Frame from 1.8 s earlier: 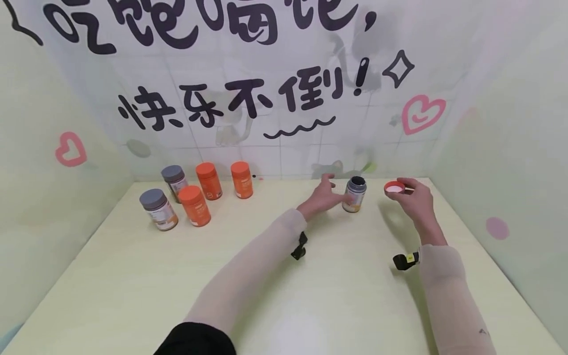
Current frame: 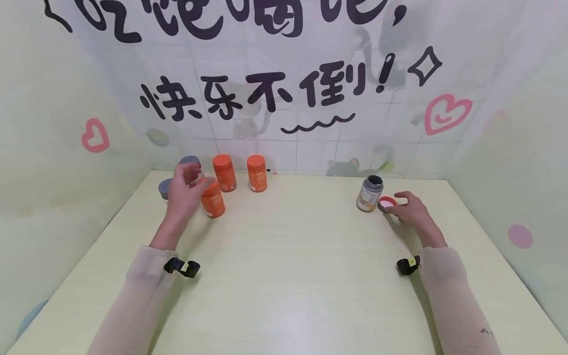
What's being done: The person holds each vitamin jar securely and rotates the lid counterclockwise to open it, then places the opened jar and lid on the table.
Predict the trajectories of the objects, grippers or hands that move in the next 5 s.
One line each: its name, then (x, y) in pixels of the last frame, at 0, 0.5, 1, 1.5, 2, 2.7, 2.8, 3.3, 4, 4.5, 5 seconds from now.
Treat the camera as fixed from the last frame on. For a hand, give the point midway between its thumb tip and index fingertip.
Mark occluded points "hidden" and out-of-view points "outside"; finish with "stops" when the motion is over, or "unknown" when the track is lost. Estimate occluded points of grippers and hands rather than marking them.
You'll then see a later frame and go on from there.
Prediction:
orange vitamin jar: (214, 202) (215, 201) (218, 203) (242, 207) (276, 222) (307, 230) (309, 232) (310, 240) stops
orange jar lid: (210, 185) (207, 185) (212, 185) (244, 187) (285, 208) (318, 222) (320, 225) (323, 230) (321, 227) stops
left hand: (198, 170) (209, 191) (215, 190) (244, 195) (280, 218) (308, 237) (309, 238) (314, 242) (309, 244) stops
right hand: (382, 201) (395, 187) (383, 182) (357, 188) (342, 195) (317, 211) (314, 214) (314, 229) (310, 229) stops

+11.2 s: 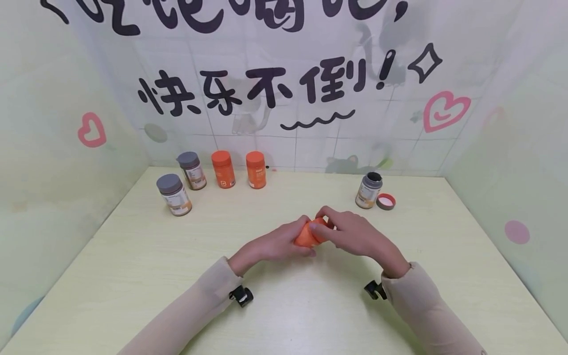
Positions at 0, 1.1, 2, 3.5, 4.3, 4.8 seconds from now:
orange jar lid: (320, 226) (320, 227) (321, 226) (322, 227) (327, 223) (344, 210)
right hand: (305, 227) (306, 226) (305, 228) (306, 229) (314, 227) (333, 212)

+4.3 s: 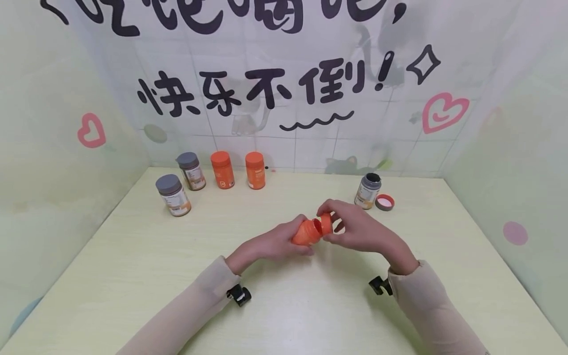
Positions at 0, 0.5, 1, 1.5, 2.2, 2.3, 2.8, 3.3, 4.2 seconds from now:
orange vitamin jar: (305, 234) (308, 230) (317, 216) (327, 191) stops
orange jar lid: (326, 224) (343, 211) (362, 199) (370, 197) (367, 195) (366, 196) (346, 203) (340, 201) (340, 201)
left hand: (305, 241) (304, 238) (315, 218) (326, 190) (318, 187) (311, 185) (267, 188) (205, 167) (171, 188)
right hand: (313, 228) (331, 212) (350, 196) (358, 194) (354, 194) (354, 195) (338, 201) (331, 199) (331, 203)

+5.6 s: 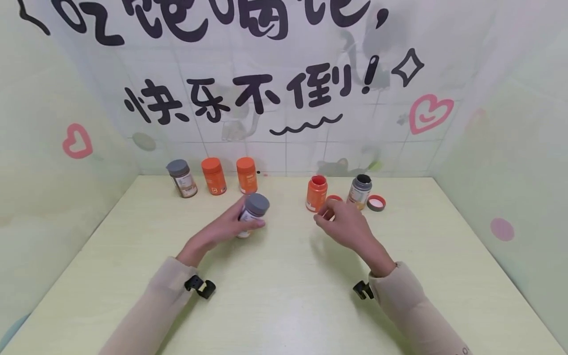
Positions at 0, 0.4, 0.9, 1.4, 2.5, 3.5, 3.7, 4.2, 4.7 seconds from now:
gray-capped vitamin jar with white label: (252, 214) (286, 226) (298, 237) stops
left hand: (253, 209) (286, 226) (298, 242) (299, 247) stops
right hand: (309, 218) (303, 218) (299, 220) (297, 234) stops

